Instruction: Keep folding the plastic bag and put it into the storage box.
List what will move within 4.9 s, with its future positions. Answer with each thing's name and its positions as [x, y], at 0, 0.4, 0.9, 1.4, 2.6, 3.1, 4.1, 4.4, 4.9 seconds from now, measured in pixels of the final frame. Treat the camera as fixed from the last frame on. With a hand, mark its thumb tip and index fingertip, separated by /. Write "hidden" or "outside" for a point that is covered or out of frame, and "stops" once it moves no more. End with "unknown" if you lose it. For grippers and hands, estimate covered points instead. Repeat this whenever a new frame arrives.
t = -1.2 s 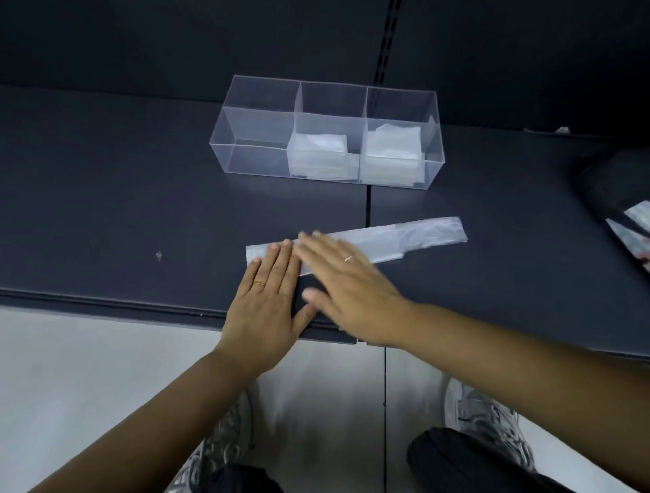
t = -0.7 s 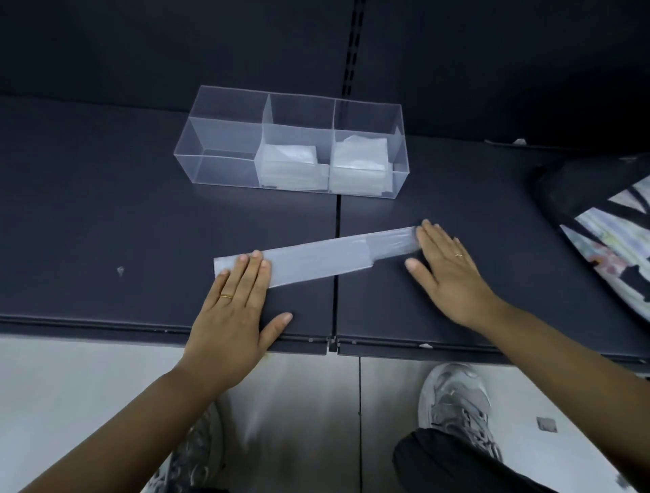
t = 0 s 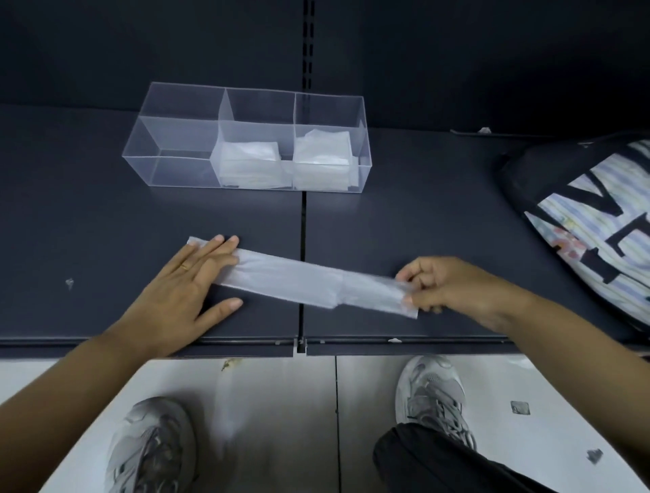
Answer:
white plastic bag: [305, 282] [309, 305] [288, 278] [289, 295] [280, 278] [275, 277] [284, 277] [280, 278] [270, 299]
left hand: [242, 297]/[239, 258] [393, 353]/[383, 284] [281, 250]/[312, 247] [228, 246]/[237, 246] [268, 248]/[288, 250] [309, 300]/[294, 252] [280, 265]/[243, 223] [270, 278]/[226, 224] [310, 342]/[311, 325]
right hand: [404, 305]/[396, 289] [387, 357]/[401, 357] [320, 313]/[314, 300] [338, 308]/[335, 301] [311, 278]/[312, 282] [301, 301]/[299, 257] [286, 247]/[290, 251] [283, 248]/[288, 250] [327, 335]/[326, 331]

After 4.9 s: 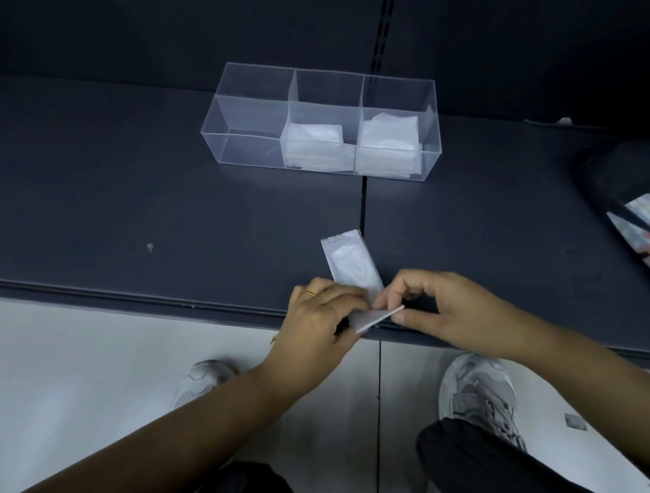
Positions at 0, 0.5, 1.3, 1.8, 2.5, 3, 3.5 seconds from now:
white plastic bag: [354, 274] [355, 268] [355, 267] [348, 269] [343, 242] [311, 127] [299, 134]
left hand: [367, 325]/[369, 308] [352, 280]/[345, 271] [354, 280]/[334, 238] [361, 288]/[320, 241] [345, 236]/[336, 231] [283, 156]/[273, 120] [292, 182]/[273, 127]
right hand: [389, 319]/[390, 315] [362, 242]/[367, 246] [357, 242]/[374, 244] [354, 272]/[365, 257] [348, 220]/[351, 223] [327, 114]/[334, 121] [302, 125]/[311, 131]

